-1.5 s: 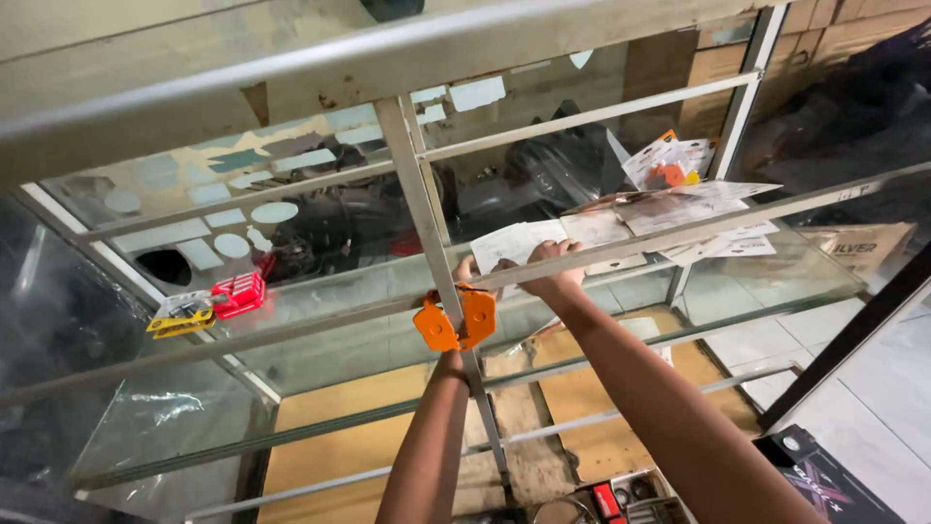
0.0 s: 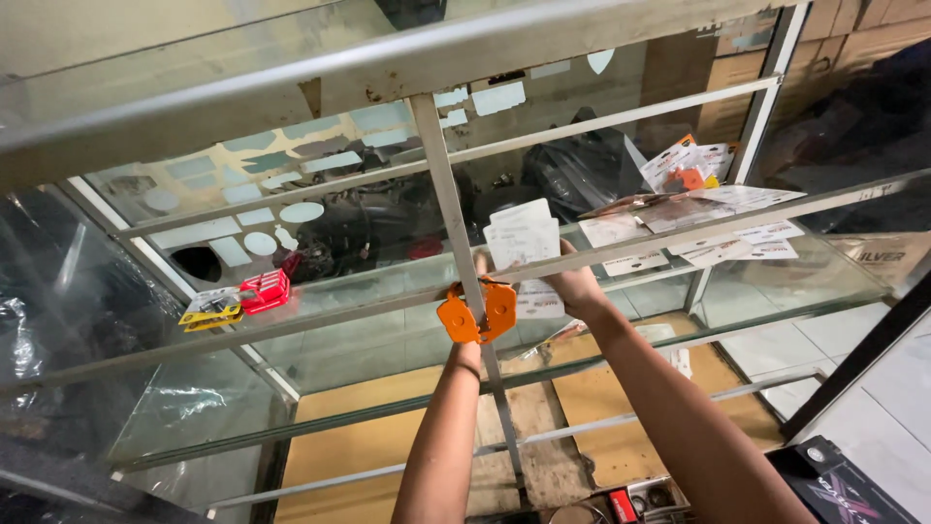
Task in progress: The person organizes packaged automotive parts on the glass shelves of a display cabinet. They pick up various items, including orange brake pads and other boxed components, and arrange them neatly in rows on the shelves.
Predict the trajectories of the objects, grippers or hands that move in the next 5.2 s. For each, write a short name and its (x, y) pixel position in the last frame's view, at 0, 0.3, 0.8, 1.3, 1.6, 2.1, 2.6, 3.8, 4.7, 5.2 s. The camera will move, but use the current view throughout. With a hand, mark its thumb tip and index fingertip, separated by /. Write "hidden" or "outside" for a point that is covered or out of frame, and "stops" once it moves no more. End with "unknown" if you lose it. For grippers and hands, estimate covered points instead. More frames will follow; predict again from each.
stack of carded curved orange brake pads: (525, 253) (529, 257) (532, 276) (537, 273) (544, 275) (561, 323) (537, 291) (509, 283) (496, 261) (501, 248)
left hand: (489, 290)/(492, 262) (501, 282)/(501, 254) (459, 327)/(453, 308) (522, 303)/(509, 288) (536, 310)/(517, 298) (531, 322)/(537, 296) (495, 308)/(478, 276) (504, 321)/(496, 296) (480, 311)/(471, 289) (473, 314)/(473, 298)
right hand: (533, 260)/(536, 240) (537, 270)/(539, 238) (535, 294)/(538, 270) (542, 285)/(553, 261) (556, 287)/(557, 271) (586, 291)/(553, 318) (558, 304)/(553, 294) (516, 295)/(520, 282) (520, 276)/(508, 268) (506, 254)/(522, 256)

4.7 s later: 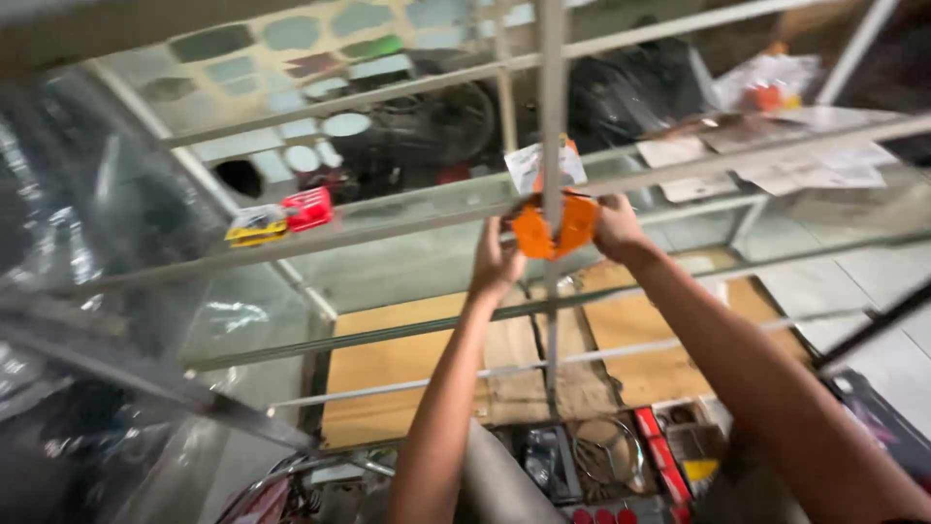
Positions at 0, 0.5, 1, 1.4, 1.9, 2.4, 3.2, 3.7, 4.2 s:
stack of carded curved orange brake pads: (545, 182) (561, 166) stops
left hand: (527, 234)/(518, 211) (519, 236)/(519, 220) (527, 214)/(537, 192) (507, 202)/(510, 196) (511, 201)/(516, 205) (540, 221)/(520, 184) (521, 202)/(522, 198) (516, 198)/(518, 186) (519, 217)/(514, 184)
right hand: (571, 198)/(559, 189) (552, 177)/(568, 181) (548, 199)/(569, 173) (552, 218)/(569, 179) (546, 201)/(572, 175) (546, 205)/(570, 163) (568, 210)/(567, 176) (589, 204)/(604, 171) (643, 197)/(688, 173)

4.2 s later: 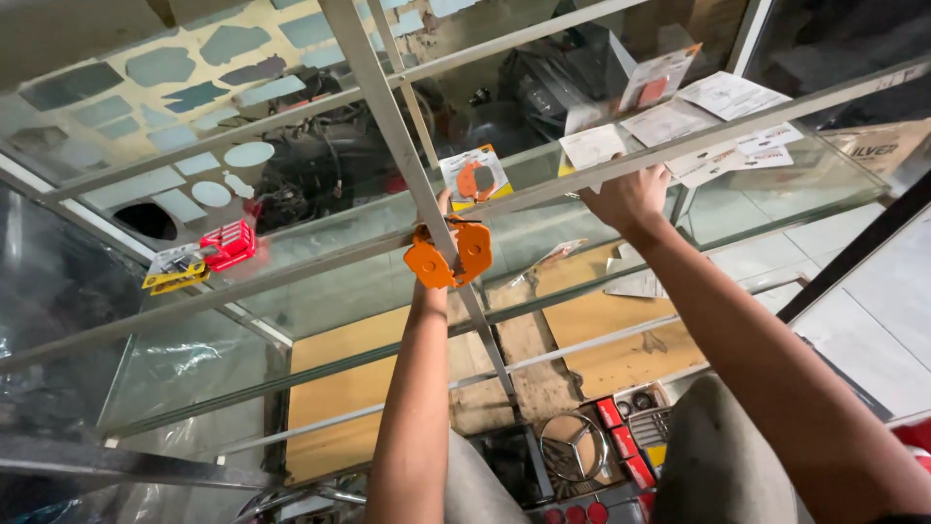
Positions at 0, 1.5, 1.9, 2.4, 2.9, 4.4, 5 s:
carded orange brake pad pack: (599, 153) (599, 185) (572, 209) (553, 188) (529, 171) (548, 165) (548, 165)
single carded large orange brake pad: hidden hidden hidden hidden hidden (622, 196) (633, 284)
left hand: (454, 224)/(445, 190) (467, 218)/(449, 191) (468, 214)/(448, 193) (453, 227)/(449, 192) (462, 235)/(449, 199) (645, 371)/(630, 359) (628, 336)/(602, 320)
right hand: (575, 189)/(618, 160) (565, 129)/(589, 145) (540, 191)/(565, 162) (543, 233)/(550, 187) (522, 205)/(528, 165) (638, 194)/(642, 170) (664, 296)/(656, 291)

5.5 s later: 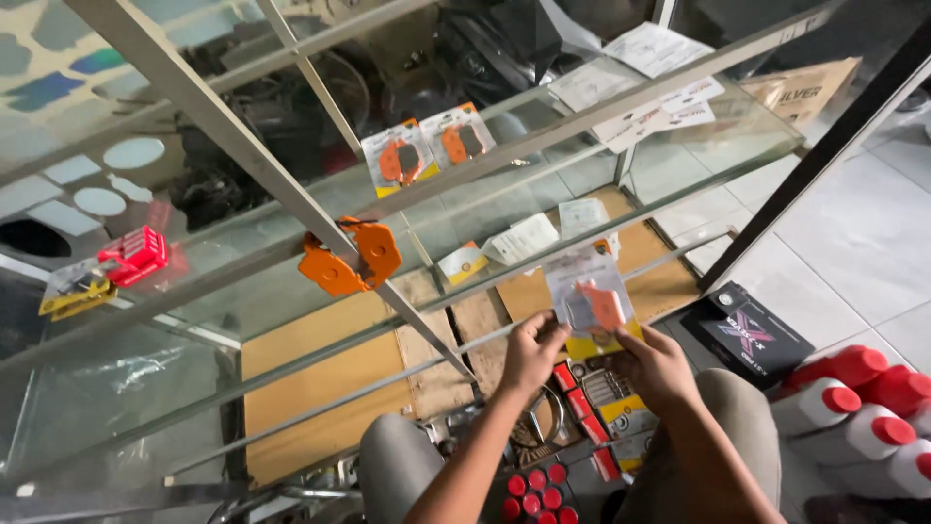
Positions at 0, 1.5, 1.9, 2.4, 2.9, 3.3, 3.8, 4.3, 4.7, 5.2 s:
single carded large orange brake pad: (591, 301) (556, 195) (549, 200) (549, 200) (562, 221) (629, 158) (654, 153) stops
stack of carded square orange brake pads: (599, 90) (596, 90) (595, 116) (556, 159) (470, 150) (527, 212) (547, 223) (556, 214) (551, 225) (540, 217)
left hand: (566, 326)/(569, 322) (523, 198)/(513, 208) (502, 194)/(474, 179) (541, 180)/(523, 161) (454, 176)/(436, 162) (509, 236)/(495, 222) (477, 254)/(480, 239) (525, 265)/(498, 235) (540, 263)/(506, 241) (541, 245)/(523, 227)
right hand: (624, 329)/(609, 328) (590, 121)/(587, 107) (629, 100)/(629, 86) (602, 125)/(600, 105) (555, 242)/(551, 207) (621, 179)/(631, 164) (612, 231)/(601, 226) (619, 239)/(607, 232) (594, 253)/(578, 238) (561, 256)/(577, 217)

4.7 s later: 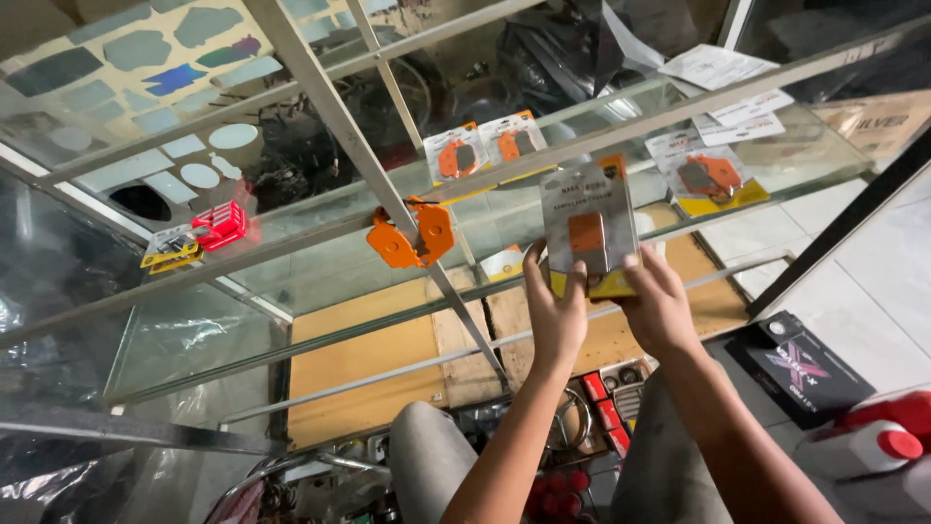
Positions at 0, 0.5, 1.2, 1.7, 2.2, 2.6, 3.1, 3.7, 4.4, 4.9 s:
stack of carded square orange brake pads: (591, 229) (585, 216) (592, 117) (568, 113) (578, 113) stops
bunch of carded large orange brake pads: (723, 76) (723, 76) (723, 76) (723, 76) (723, 76) (723, 76) (730, 73) outside (660, 222) (645, 267)
left hand: (577, 264)/(545, 242) (579, 246)/(563, 229) (592, 181)/(573, 158) (581, 178)/(572, 167) (575, 175)/(567, 161) (587, 175)/(573, 166) (591, 177)/(579, 175) (591, 175)/(585, 175) (630, 263)/(629, 245) (602, 306)/(608, 292)
right hand: (631, 259)/(616, 244) (597, 259)/(617, 223) (605, 115)/(626, 112) (575, 138)/(602, 132) (568, 161)/(580, 142) (626, 111)/(669, 58) (706, 103)/(716, 88) (769, 54)/(784, 53) (675, 267)/(672, 249) (748, 288)/(691, 242)

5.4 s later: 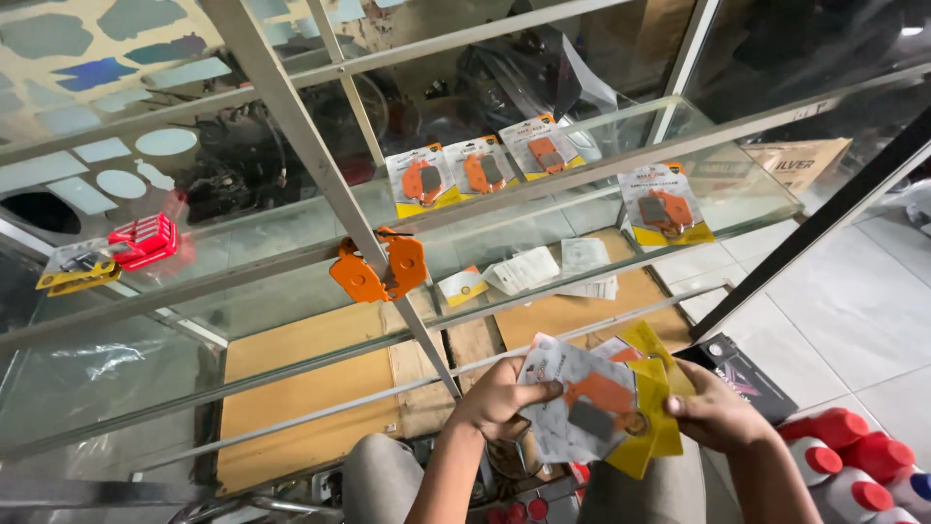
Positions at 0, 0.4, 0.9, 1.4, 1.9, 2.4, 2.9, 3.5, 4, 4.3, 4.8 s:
bunch of carded large orange brake pads: (604, 400) (607, 337) (597, 368) (602, 386) (587, 360) (581, 361) (563, 294) (554, 227) (554, 211) (620, 203) (679, 143)
left hand: (559, 386)/(565, 372) (574, 359)/(530, 315) (562, 379)/(549, 344) (576, 392)/(574, 367) (576, 377)/(569, 358) (577, 383)/(567, 346) (555, 327)/(516, 271) (535, 259)/(520, 220) (553, 233)/(518, 212) (612, 223)/(578, 213) (664, 184)/(643, 150)
right hand: (672, 398)/(646, 361) (639, 386)/(631, 370) (663, 372)/(655, 363) (605, 335)/(609, 325) (611, 357)/(603, 339) (607, 366)/(605, 337) (568, 316)/(577, 264) (554, 260)/(571, 208) (563, 239)/(594, 184) (617, 227)/(640, 185) (677, 162)/(702, 136)

